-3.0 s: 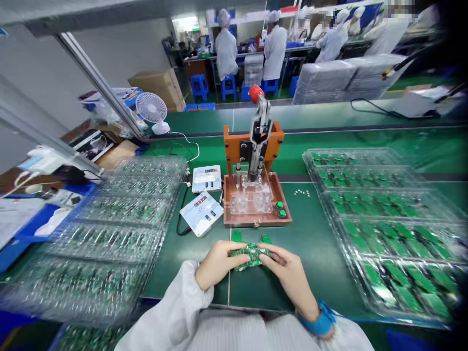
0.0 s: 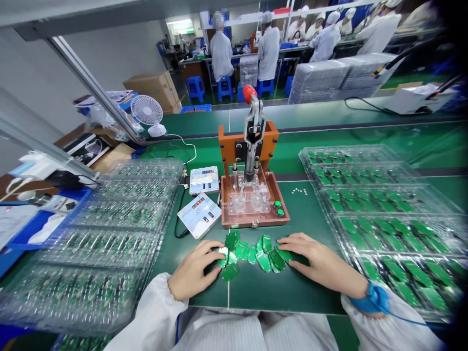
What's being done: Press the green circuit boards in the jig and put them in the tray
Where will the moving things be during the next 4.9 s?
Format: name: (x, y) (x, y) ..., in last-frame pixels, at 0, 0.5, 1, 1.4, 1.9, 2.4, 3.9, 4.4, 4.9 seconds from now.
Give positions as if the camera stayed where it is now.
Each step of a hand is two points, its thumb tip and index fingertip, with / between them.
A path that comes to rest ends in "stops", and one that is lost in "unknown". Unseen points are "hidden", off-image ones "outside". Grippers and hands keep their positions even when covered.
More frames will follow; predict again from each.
red-handled jig lever: (249, 94) (249, 94) (249, 94) (249, 94) (249, 94) (261, 80) (257, 176) stops
green circuit board: (223, 256) (238, 207) stops
green circuit board: (284, 254) (261, 206) (257, 206) (257, 206) stops
left hand: (217, 265)/(225, 263) (235, 211)/(238, 208) (239, 211)/(241, 208) (240, 216)/(240, 206) (249, 247)/(258, 240) (247, 244)/(256, 242) (214, 213)/(212, 185) (215, 218)/(212, 187) (206, 220)/(204, 185)
right hand: (292, 259)/(276, 249) (263, 209)/(258, 200) (257, 210)/(253, 202) (257, 212)/(253, 203) (288, 136)/(287, 117) (255, 37)/(238, 45) (257, 194)/(253, 177) stops

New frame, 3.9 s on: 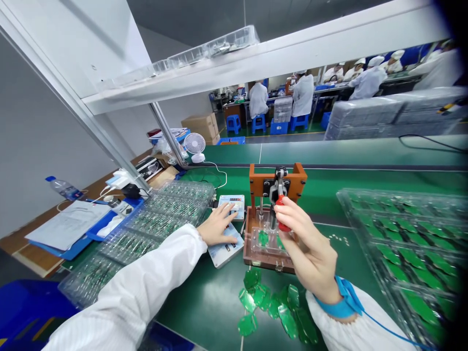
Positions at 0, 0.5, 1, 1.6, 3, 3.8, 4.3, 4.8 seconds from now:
left hand: (237, 242)/(238, 213) (237, 247)/(238, 215) (228, 248)/(231, 211) (230, 250)/(231, 213) (208, 197)/(201, 203) stops
right hand: (283, 233)/(278, 217) (283, 232)/(278, 218) (281, 232)/(276, 216) (281, 232)/(277, 216) (288, 231)/(287, 220) (284, 234)/(274, 219) stops

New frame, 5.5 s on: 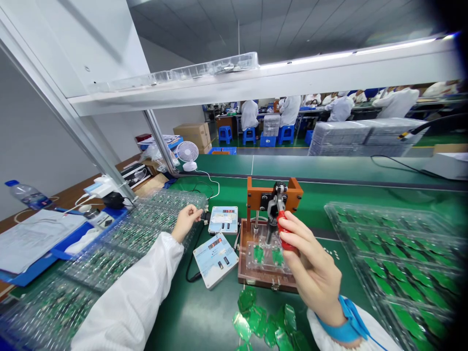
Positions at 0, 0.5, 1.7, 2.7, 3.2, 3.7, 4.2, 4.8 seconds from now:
red-handled jig lever: (284, 230) (286, 231) (278, 159) stops
green circuit board: (258, 253) (258, 253) (258, 253) (293, 325) outside outside outside hidden
green circuit board: (278, 256) (278, 256) (278, 256) (296, 328) outside outside outside hidden
left hand: (204, 210)/(195, 216) (204, 210)/(195, 215) (242, 239)/(245, 236) (253, 287)/(259, 270) unknown
right hand: (284, 250)/(279, 237) (284, 246)/(279, 234) (294, 237)/(292, 236) (290, 317)/(291, 308) outside outside outside outside/(321, 344)

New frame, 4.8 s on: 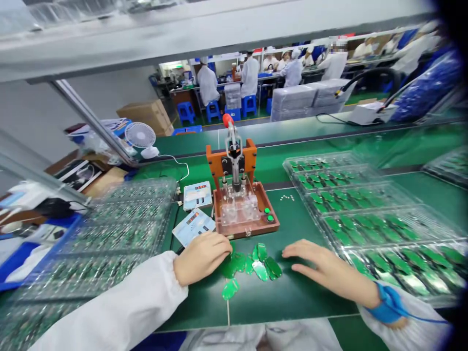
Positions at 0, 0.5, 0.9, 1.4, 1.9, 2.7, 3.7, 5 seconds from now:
red-handled jig lever: (228, 121) (228, 121) (228, 121) (228, 121) (228, 121) (229, 122) (233, 176) (236, 177)
green circuit board: (230, 290) (232, 286) (232, 266) (232, 215) (231, 216) stops
green circuit board: (273, 267) (273, 269) (273, 257) (248, 212) (247, 214) (243, 212) stops
left hand: (227, 252)/(230, 255) (226, 296)/(229, 296) (231, 275)/(233, 269) (231, 221)/(232, 217) (229, 231)/(231, 214) (179, 196)/(183, 196) (185, 202)/(188, 200) (204, 234)/(198, 202)
right hand: (291, 265)/(282, 259) (284, 278)/(269, 270) (276, 264)/(270, 256) (246, 218)/(244, 210) (247, 220)/(245, 212) (226, 100)/(227, 116) (238, 199)/(225, 193) (239, 197)/(231, 192)

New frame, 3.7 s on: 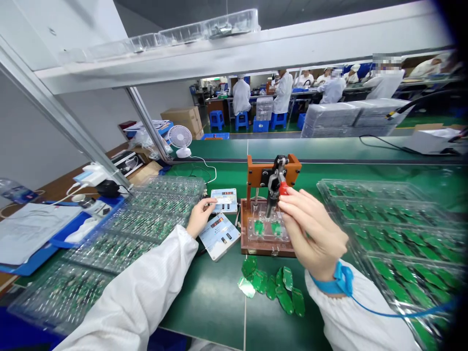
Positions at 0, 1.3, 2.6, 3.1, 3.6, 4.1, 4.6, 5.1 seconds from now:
red-handled jig lever: (284, 190) (285, 192) (287, 200) stops
left hand: (214, 204)/(216, 203) (227, 241)/(223, 206) (208, 197)/(205, 192) (193, 194)/(192, 194) (197, 192)/(195, 191) (194, 194)/(194, 190) (195, 197)/(195, 193) (198, 196)/(188, 200)
right hand: (282, 215)/(277, 207) (284, 213)/(282, 207) (284, 214)/(286, 194) (281, 215)/(282, 199) stops

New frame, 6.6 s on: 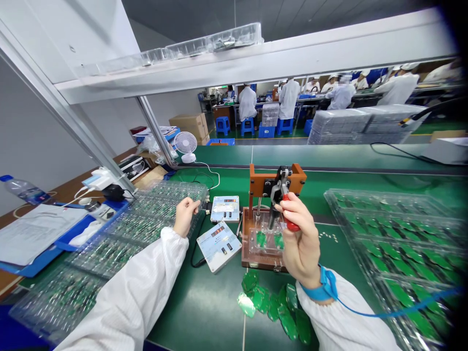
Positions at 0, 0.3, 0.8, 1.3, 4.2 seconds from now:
red-handled jig lever: (290, 214) (290, 213) (292, 137) (280, 144) (280, 144)
green circuit board: (279, 242) (279, 242) (279, 242) (279, 242) outside
left hand: (201, 202)/(190, 209) (200, 201)/(190, 209) (200, 202)/(191, 209) (222, 216)/(218, 218) (248, 258)/(252, 256)
right hand: (283, 230)/(283, 216) (286, 227)/(285, 215) (290, 118)/(275, 123) (315, 202)/(311, 199) outside

